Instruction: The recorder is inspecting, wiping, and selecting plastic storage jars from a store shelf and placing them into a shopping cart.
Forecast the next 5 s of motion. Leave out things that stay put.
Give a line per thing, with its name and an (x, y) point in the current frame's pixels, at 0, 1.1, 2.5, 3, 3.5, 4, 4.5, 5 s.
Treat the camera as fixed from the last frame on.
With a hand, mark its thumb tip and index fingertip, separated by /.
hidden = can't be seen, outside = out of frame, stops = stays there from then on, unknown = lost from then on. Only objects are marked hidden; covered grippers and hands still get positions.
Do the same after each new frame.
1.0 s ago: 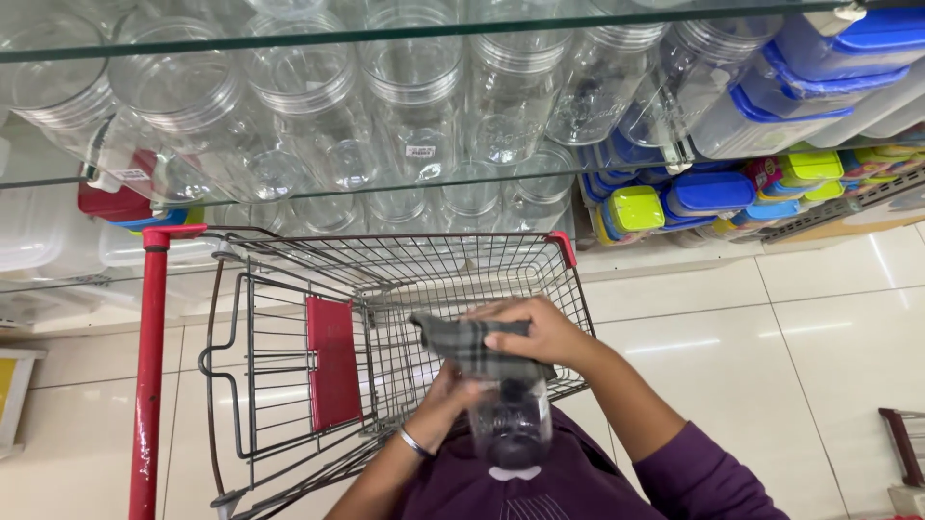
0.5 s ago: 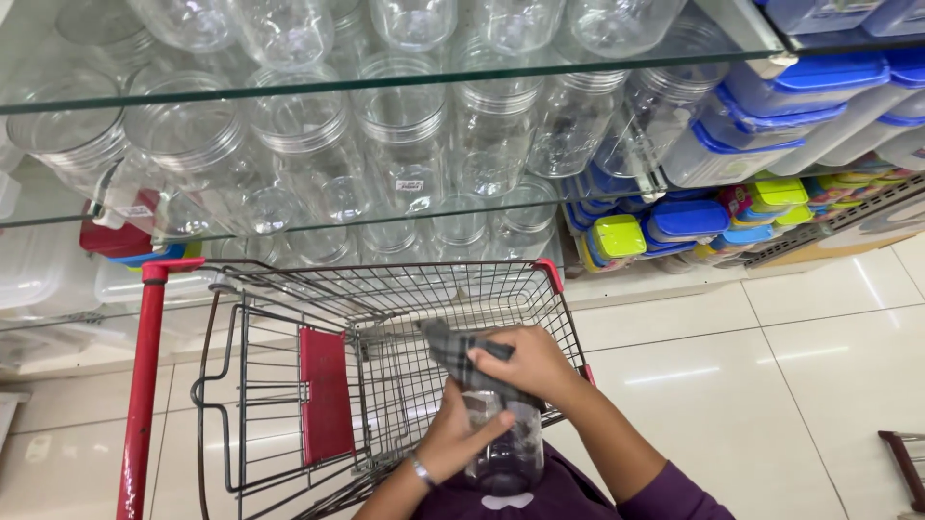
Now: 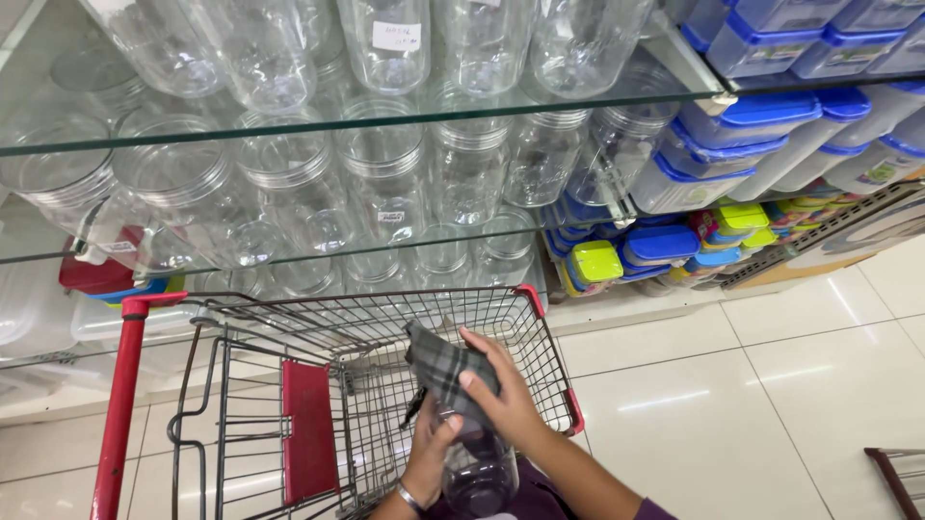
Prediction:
clear plastic jar with lid: (473, 448) (437, 430) (493, 442) (489, 418) (469, 401) (496, 387) (488, 366) (432, 358)
dark grey checked cloth: (448, 373) (468, 386) (443, 386) (470, 358) (482, 397) (486, 373) (467, 379) (486, 382)
left hand: (462, 420)/(456, 383) (419, 433)/(394, 366) (513, 468)/(467, 429) (516, 461)/(462, 364) (448, 430)/(412, 353) (492, 454)/(429, 387) (507, 438)/(434, 380) (460, 414)/(417, 386)
right hand: (465, 377)/(463, 337) (478, 418)/(482, 387) (488, 375)/(463, 390) (489, 379)/(461, 381) (510, 367)/(470, 367) (546, 338)/(505, 330) (505, 366)/(470, 368) (476, 393)/(472, 376)

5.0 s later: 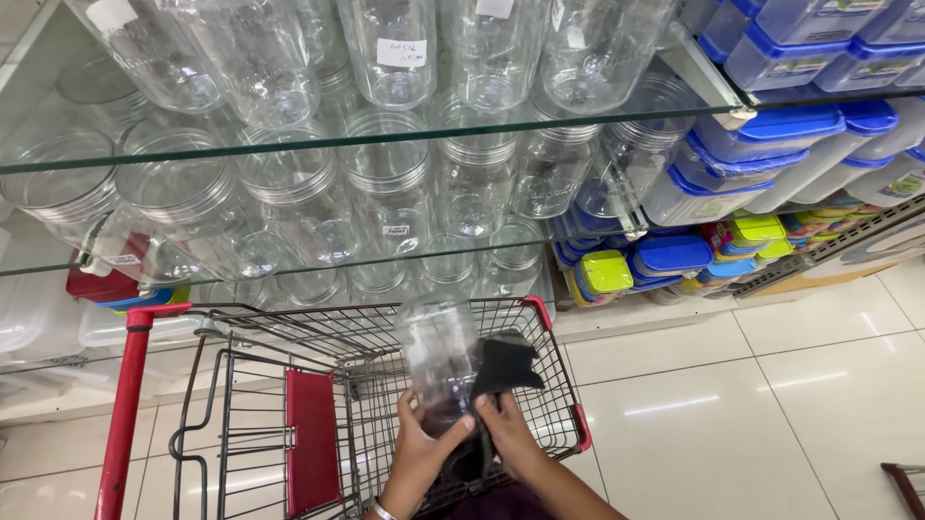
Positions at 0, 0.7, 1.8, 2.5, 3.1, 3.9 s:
clear plastic jar with lid: (441, 361) (419, 404) (450, 402) (473, 402) (582, 332) (742, 25)
dark grey checked cloth: (496, 387) (493, 392) (522, 391) (553, 387) (564, 393) (564, 393)
left hand: (468, 419)/(425, 389) (408, 423)/(401, 384) (445, 426)/(412, 388) (423, 392)/(463, 410) (509, 301)/(561, 344) (670, 125)/(666, 64)
right hand: (484, 396)/(480, 379) (478, 451)/(484, 399) (531, 370)/(521, 368) (584, 390)/(628, 374) (547, 377)/(577, 292) (668, 107)/(779, 43)

